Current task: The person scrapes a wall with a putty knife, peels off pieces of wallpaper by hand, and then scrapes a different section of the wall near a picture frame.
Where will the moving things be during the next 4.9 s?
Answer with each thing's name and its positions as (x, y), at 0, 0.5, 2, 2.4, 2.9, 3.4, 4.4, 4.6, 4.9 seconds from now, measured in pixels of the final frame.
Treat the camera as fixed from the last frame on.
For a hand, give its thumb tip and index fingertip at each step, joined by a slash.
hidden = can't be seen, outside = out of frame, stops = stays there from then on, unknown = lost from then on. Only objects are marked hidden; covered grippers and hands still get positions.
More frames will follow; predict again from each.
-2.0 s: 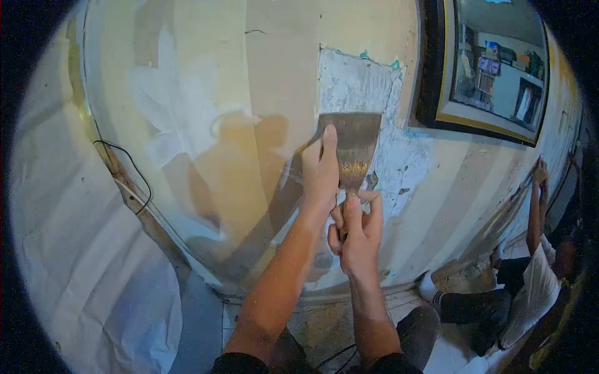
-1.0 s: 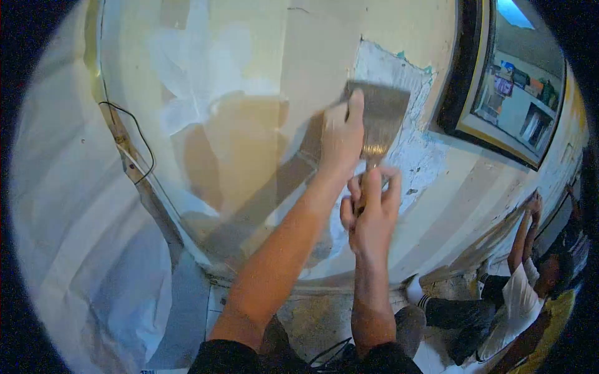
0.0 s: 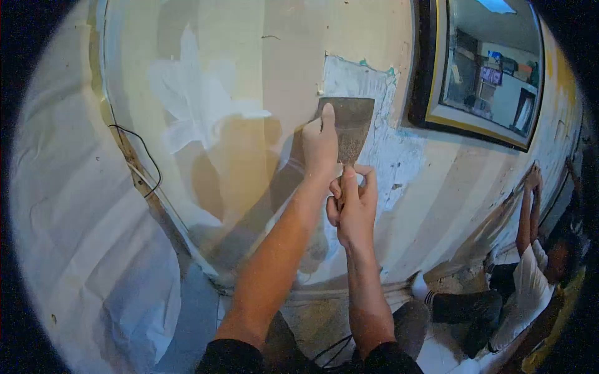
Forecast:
metal putty knife with wooden handle: (349, 149) (350, 135) (352, 142) (354, 128) (354, 127) (386, 198) (389, 262) (401, 260) (402, 258)
left hand: (327, 106)/(332, 135) (330, 108)/(342, 123) (327, 99)/(339, 119) (328, 86)/(339, 107) (329, 79)/(337, 107) (328, 106)/(326, 79) (310, 287)/(314, 281) (350, 322)/(353, 319) (353, 281)/(359, 271)
right hand: (352, 168)/(347, 173) (351, 156)/(349, 158) (355, 160)/(351, 166) (357, 147)/(352, 154) (359, 144)/(355, 150) (390, 226)/(386, 231) (384, 282)/(389, 279) (397, 279)/(401, 278) (398, 277)/(400, 276)

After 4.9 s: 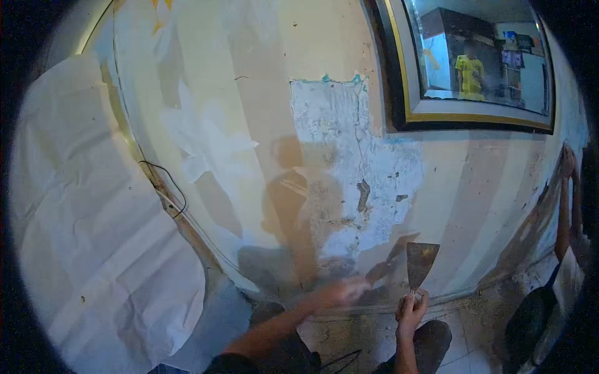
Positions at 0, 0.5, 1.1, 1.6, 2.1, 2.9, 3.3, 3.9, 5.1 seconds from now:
metal putty knife with wooden handle: (417, 274) (413, 275) (408, 275) (410, 276) (394, 276) (376, 307) (363, 337) (344, 187) (307, 141)
left hand: (359, 297)/(367, 287) (297, 133)/(312, 99) (296, 142)/(320, 113) (271, 118)/(279, 79) (278, 152)/(292, 117) (262, 159)/(285, 137) (246, 33)/(245, 5) (210, 42)/(207, 27) (206, 48)/(202, 33)
right hand: (412, 294)/(414, 293) (405, 296)/(409, 294) (404, 295)/(407, 295) (405, 294)/(407, 295) (393, 297)/(394, 295) (382, 326)/(386, 318) (372, 343)/(373, 338) (347, 213)/(355, 193) (309, 159)/(306, 162)

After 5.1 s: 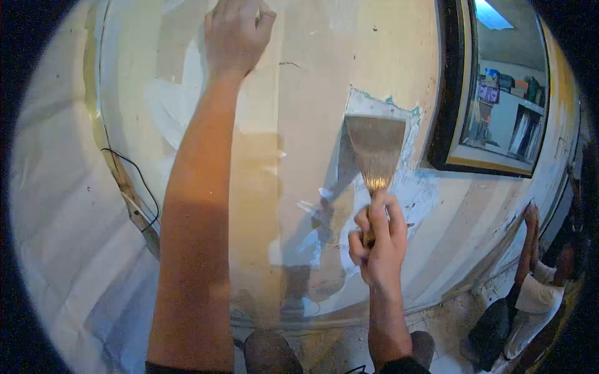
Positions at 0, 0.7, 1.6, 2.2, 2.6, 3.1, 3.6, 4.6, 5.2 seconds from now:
metal putty knife with wooden handle: (377, 172) (378, 171) (383, 181) (376, 177) (380, 170) (383, 164) (377, 157) (401, 301) (397, 325)
left hand: (262, 8)/outside (257, 11)/outside (386, 182)/(410, 168) (379, 176)/(389, 164) (378, 178)/(389, 158) (384, 173)/(392, 151) (376, 164)/(389, 142) (299, 100)/(309, 54) (352, 301)/(358, 291)
right hand: (380, 194)/(370, 195) (380, 195)/(371, 196) (388, 198)/(381, 201) (380, 191)/(371, 194) (381, 187)/(374, 187) (385, 181)/(377, 182) (378, 173)/(367, 175) (400, 323)/(393, 323) (393, 348)/(391, 349)

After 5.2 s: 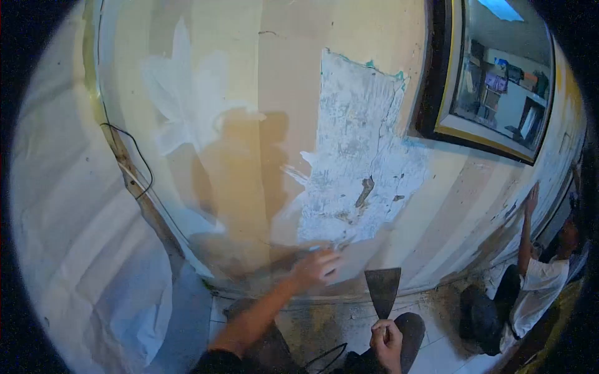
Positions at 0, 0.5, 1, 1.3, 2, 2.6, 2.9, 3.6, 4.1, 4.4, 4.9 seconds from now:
metal putty knife with wooden handle: (383, 303) (371, 313) (366, 313) (360, 312) (357, 314) (352, 310) (392, 245) (385, 244) stops
left hand: (338, 274)/(345, 263) (317, 316)/(321, 306) (319, 311)/(319, 304) (321, 309)/(323, 299) (318, 290)/(323, 271) (329, 310)/(342, 284) (323, 303)/(328, 286) (388, 249)/(404, 246) (377, 248)/(396, 239) (386, 243)/(402, 236) (379, 244)/(394, 236)
right hand: (377, 327)/(376, 328) (366, 337)/(366, 335) (359, 329)/(360, 327) (355, 332)/(355, 328) (352, 333)/(352, 330) (353, 328)/(350, 328) (393, 265)/(385, 264) (389, 257)/(380, 259) (387, 257)/(379, 258) (391, 256)/(385, 257) (393, 254)/(384, 256)

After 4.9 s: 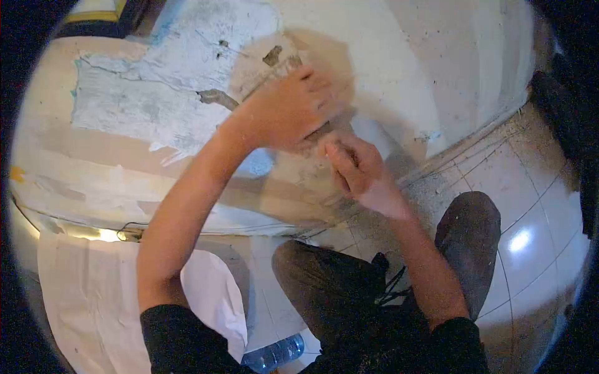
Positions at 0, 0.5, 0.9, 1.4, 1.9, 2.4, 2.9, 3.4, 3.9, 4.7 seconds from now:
metal putty knife with wooden handle: (320, 131) (308, 117) (310, 104) (284, 95) (277, 78) (273, 70) (280, 68) (296, 77) (282, 57) (259, 67)
left hand: (315, 135)/(334, 104) (313, 115)/(326, 82) (295, 108)/(316, 68) (291, 91)/(295, 63) (275, 78)/(274, 44) (272, 59)/(267, 35) (271, 64)/(273, 34) (292, 77)/(291, 51) (286, 58)/(280, 33) (266, 58)/(264, 32)
right hand: (328, 145)/(322, 154) (324, 127)/(316, 138) (308, 117)/(303, 129) (320, 140)/(316, 102) (299, 111)/(298, 77) (297, 97)/(294, 68) (301, 92)/(301, 68) (320, 106)/(319, 79) (308, 87)/(308, 62) (280, 92)/(278, 62)

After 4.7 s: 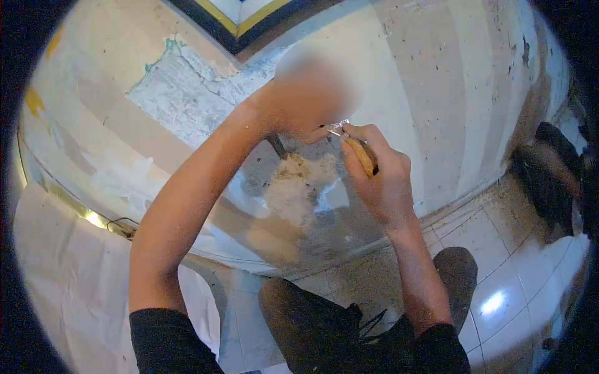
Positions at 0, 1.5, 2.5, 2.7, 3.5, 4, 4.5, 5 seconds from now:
metal putty knife with wooden handle: (335, 129) (344, 136) (351, 124) (347, 134) (342, 124) (351, 119) (345, 92) (347, 124)
left hand: (337, 124)/(341, 105) (338, 137)/(348, 119) (345, 132)/(351, 112) (342, 138)/(346, 118) (335, 129)/(341, 106) (335, 123)/(345, 100) (325, 96)/(329, 74) (343, 130)/(349, 108)
right hand: (348, 150)/(353, 132) (352, 160)/(357, 142) (361, 149)/(365, 133) (356, 155)/(361, 140) (352, 146)/(357, 131) (355, 140)/(362, 127) (340, 115)/(349, 103) (359, 149)/(366, 136)

